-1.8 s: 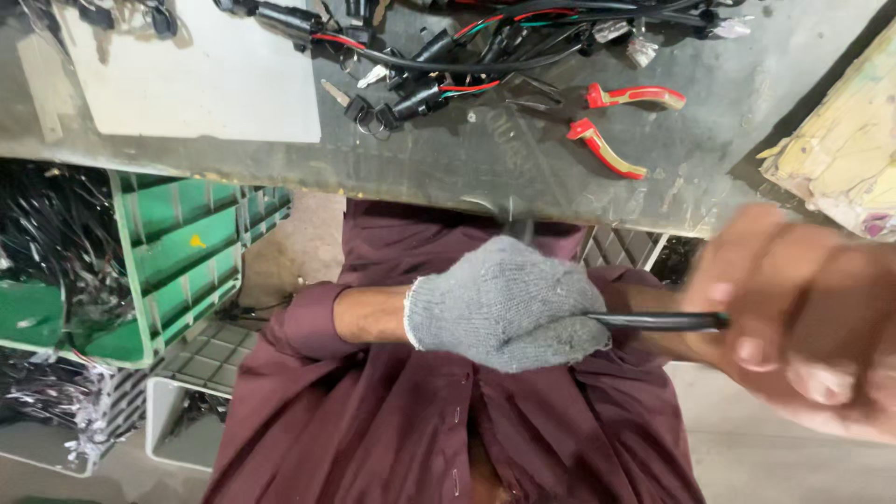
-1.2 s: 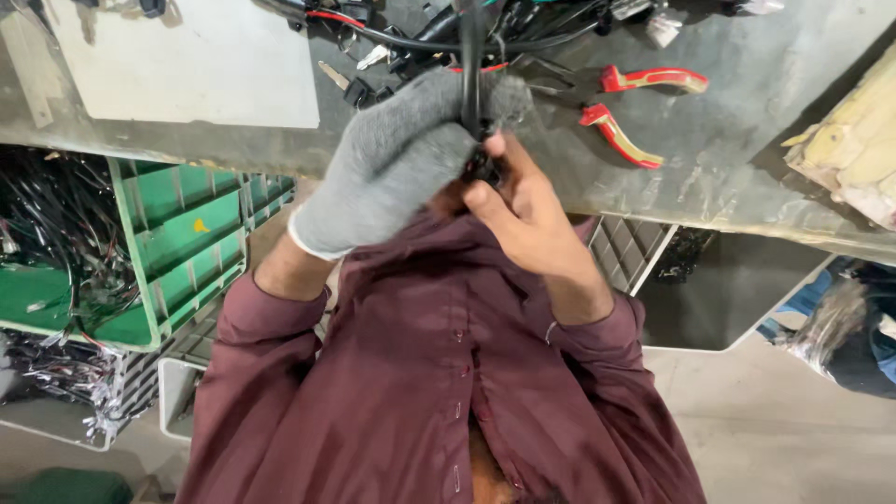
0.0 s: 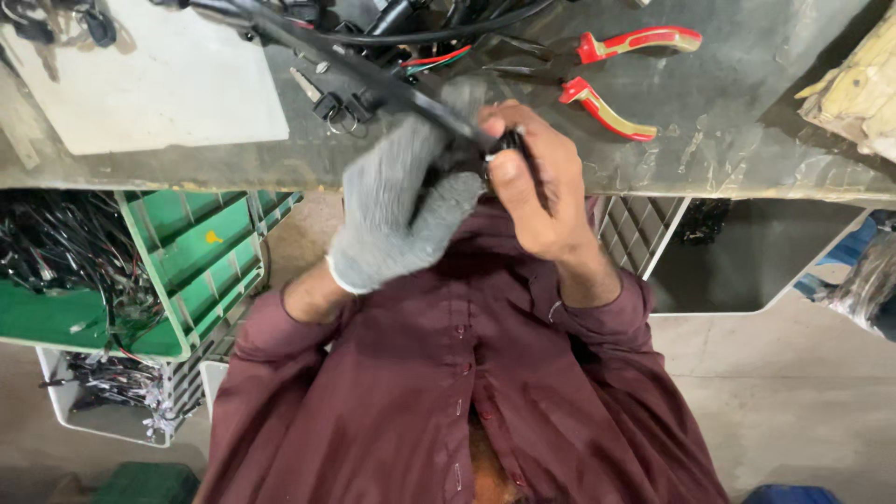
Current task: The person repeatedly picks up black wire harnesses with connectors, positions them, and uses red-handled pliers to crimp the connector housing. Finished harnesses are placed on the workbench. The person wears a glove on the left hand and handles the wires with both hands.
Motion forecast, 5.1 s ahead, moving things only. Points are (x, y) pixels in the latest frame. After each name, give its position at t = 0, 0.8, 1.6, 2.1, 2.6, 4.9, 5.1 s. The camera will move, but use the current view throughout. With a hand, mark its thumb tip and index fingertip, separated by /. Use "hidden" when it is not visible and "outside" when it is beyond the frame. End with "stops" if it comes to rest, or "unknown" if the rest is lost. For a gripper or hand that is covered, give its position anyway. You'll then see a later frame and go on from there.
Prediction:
red-handled pliers: (577, 70) (577, 70) (666, 113) (507, 164) (491, 164) (568, 77) (568, 77)
black wire harness with key switch: (462, 126) (411, 221) (514, 170) (480, 151) (456, 156) hidden hidden
black wire harness with key switch: (417, 6) (417, 6) (417, 6) (417, 6) (417, 6) (382, 36) (449, 131)
left hand: (473, 175)/(459, 113) (490, 239)/(501, 205) (481, 212)/(493, 163) (444, 208)/(443, 157) (468, 202)/(420, 105) (380, 87)/(338, 21) (456, 149)/(447, 55)
right hand: (491, 157)/(484, 130) (505, 235)/(468, 184) (615, 129)/(620, 77) (479, 152)/(504, 128) (475, 164)/(498, 133) unknown

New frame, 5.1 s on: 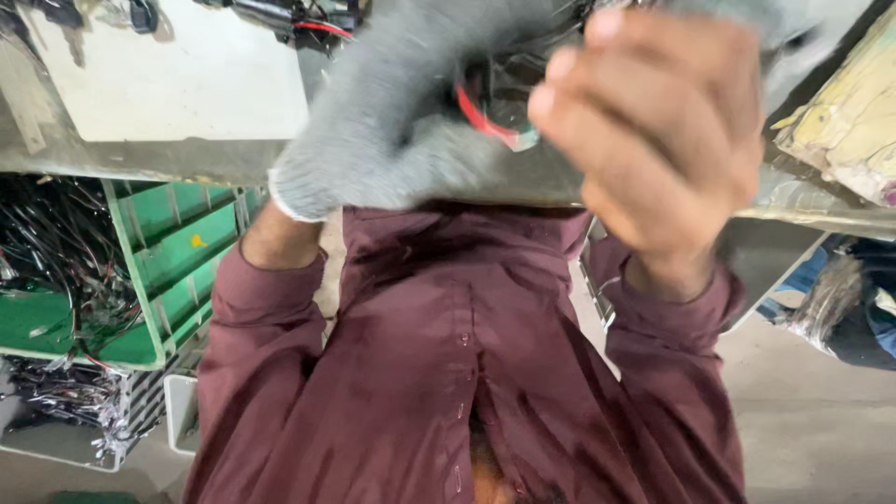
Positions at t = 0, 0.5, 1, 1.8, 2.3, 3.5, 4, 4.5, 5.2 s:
black wire harness with key switch: (490, 126) (524, 184) (429, 161) (576, 273) (624, 249) (490, 135) (467, 135) (455, 138) (498, 151)
left hand: (482, 149)/(482, 62) (458, 136)/(479, 110) (387, 200)/(412, 176) (564, 290)/(563, 285) (536, 265)/(537, 243) (504, 171)/(480, 111) (491, 159)/(462, 96) (483, 158)/(466, 129) (491, 187)/(508, 132)
right hand: (621, 100)/(603, 67) (489, 242)/(475, 211) (442, 202)/(460, 190) (737, 283)/(661, 304) outside/(882, 180) (509, 168)/(504, 125) (492, 171)/(503, 126) (487, 172)/(496, 127) (504, 181)/(484, 171)

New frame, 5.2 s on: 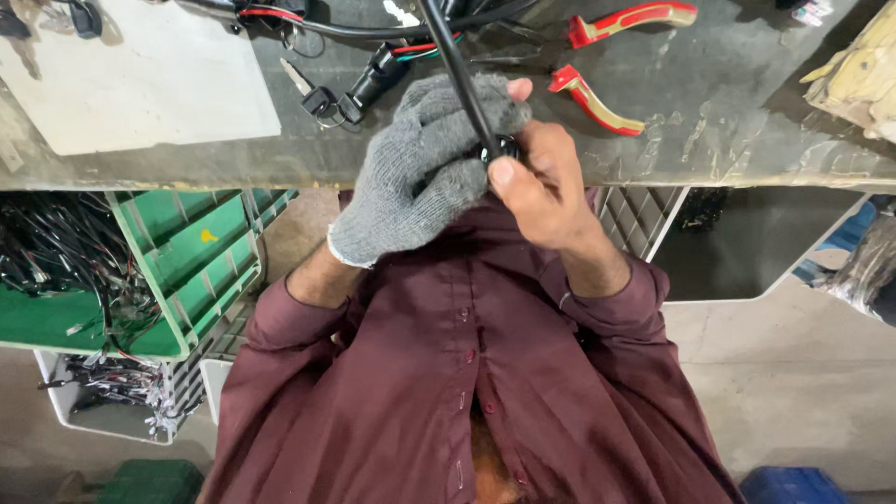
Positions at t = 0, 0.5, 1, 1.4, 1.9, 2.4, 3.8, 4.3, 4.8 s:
red-handled pliers: (568, 56) (568, 56) (568, 56) (646, 125) (524, 151) (514, 159) (515, 141) (620, 46) (620, 46)
black wire harness with key switch: (483, 129) (432, 211) (436, 106) (509, 153) (492, 153) (477, 153) (486, 118) hidden hidden
black wire harness with key switch: (300, 20) (300, 20) (300, 20) (300, 20) (300, 20) (300, 20) (300, 20) (300, 20) (422, 109)
left hand: (480, 168)/(495, 105) (483, 247)/(496, 217) (445, 153)/(457, 95) (476, 199)/(494, 145) (452, 181)/(475, 134) (480, 195)/(450, 109) (447, 163)/(426, 105) (278, 71)/(247, 3) (418, 162)/(413, 118)
right hand: (495, 159)/(476, 147) (495, 242)/(485, 208) (505, 144)/(588, 44) (634, 151)/(617, 93) (461, 137)/(522, 125) (477, 157)/(517, 137) (511, 145)/(539, 128) (455, 46)/outside outside

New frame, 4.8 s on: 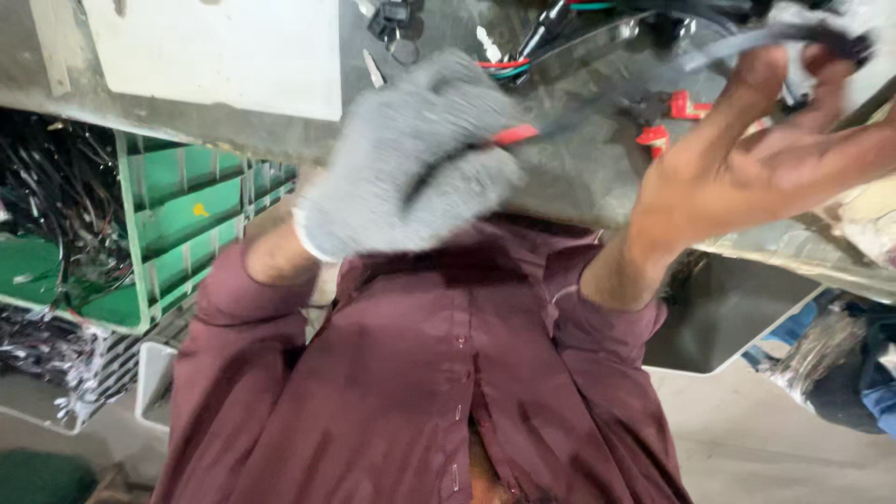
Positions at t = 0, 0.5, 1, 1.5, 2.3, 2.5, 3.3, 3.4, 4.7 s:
black wire harness with key switch: (532, 130) (540, 184) (512, 153) (668, 317) (460, 141) (486, 192) (497, 161) (499, 155) (447, 233)
left hand: (493, 177)/(501, 138) (541, 138)/(567, 121) (519, 192)/(526, 117) (596, 314)/(615, 298) (508, 174)/(484, 125) (498, 220)/(499, 168) (518, 190)/(519, 140) (518, 183)/(523, 116) (499, 269)/(518, 244)
right hand: (789, 49)/outside (599, 245)/(577, 192) (520, 184)/(535, 166) (729, 378)/(751, 315) (530, 194)/(545, 159) (540, 200)/(567, 141) (506, 195)/(530, 156) (505, 191)/(530, 151) (494, 275)/(466, 233)

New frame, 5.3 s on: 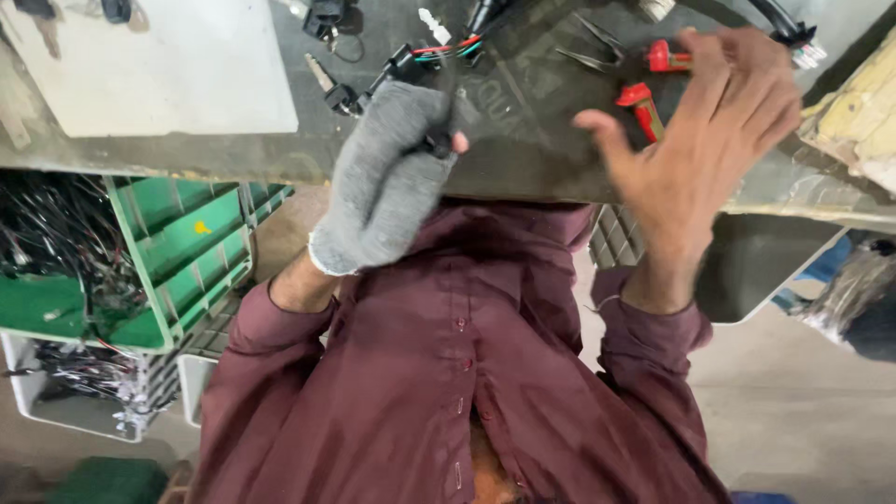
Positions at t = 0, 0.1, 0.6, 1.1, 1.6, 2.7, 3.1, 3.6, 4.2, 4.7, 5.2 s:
red-handled pliers: (644, 74) (641, 89) (546, 154) (530, 161) (516, 172) (508, 191) (510, 184) (509, 190) (509, 183) (519, 188) (550, 102)
black wire harness with key switch: (445, 115) (500, 150) (505, 178) (505, 162) (496, 163) (499, 147) (506, 168) (514, 219) (520, 159) (523, 218) hidden
left hand: (435, 161)/(453, 110) (461, 187)/(480, 139) (470, 188)/(502, 128) (487, 166)/(520, 115) (481, 207)/(467, 123) (441, 204)/(465, 141) (463, 214)/(469, 135) (475, 261)/(502, 170) (461, 212)/(467, 139) (478, 248)/(499, 146) (196, 60)/outside
right hand: (567, 138)/(663, 69) (603, 119)/(679, 77) (488, 152)/(534, 129) (495, 152)/(530, 138) (488, 169)/(509, 148) (471, 197)/(513, 175) (485, 184)/(505, 157) (450, 193)/(495, 166) (496, 181)/(513, 157) (471, 166)/(510, 162) (511, 55)/(493, 7)

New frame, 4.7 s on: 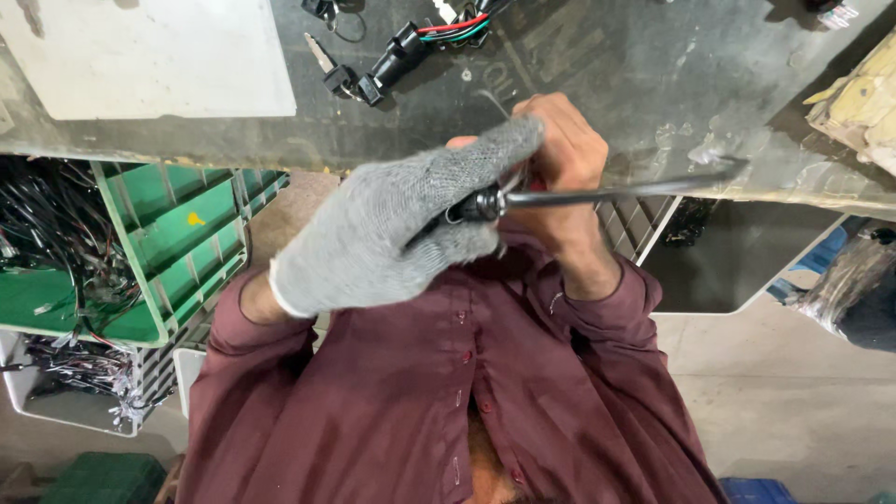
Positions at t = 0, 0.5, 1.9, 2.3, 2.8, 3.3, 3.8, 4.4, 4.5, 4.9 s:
red-handled pliers: (526, 171) (561, 80) stops
black wire harness with key switch: (445, 31) (445, 31) (329, 114) (633, 296) (423, 99) (442, 144) (497, 106) (428, 157) (443, 123) (364, 32)
left hand: (485, 232)/(509, 125) (189, 33)/outside (396, 165)/(407, 137) (552, 304)/(561, 286) (463, 125)/(474, 88) (493, 161)/(458, 71) (504, 179)/(496, 91) (481, 212)/(490, 186) (478, 181)/(489, 153) (385, 69)/(403, 41)
right hand: (475, 150)/(515, 145) (518, 33)/outside (478, 159)/(511, 137) (869, 405)/(835, 372) (490, 155)/(485, 116) (514, 159)/(511, 108) (507, 162)/(493, 153) (476, 214)/(474, 167) (479, 177)/(492, 124) (506, 114)/(582, 48)

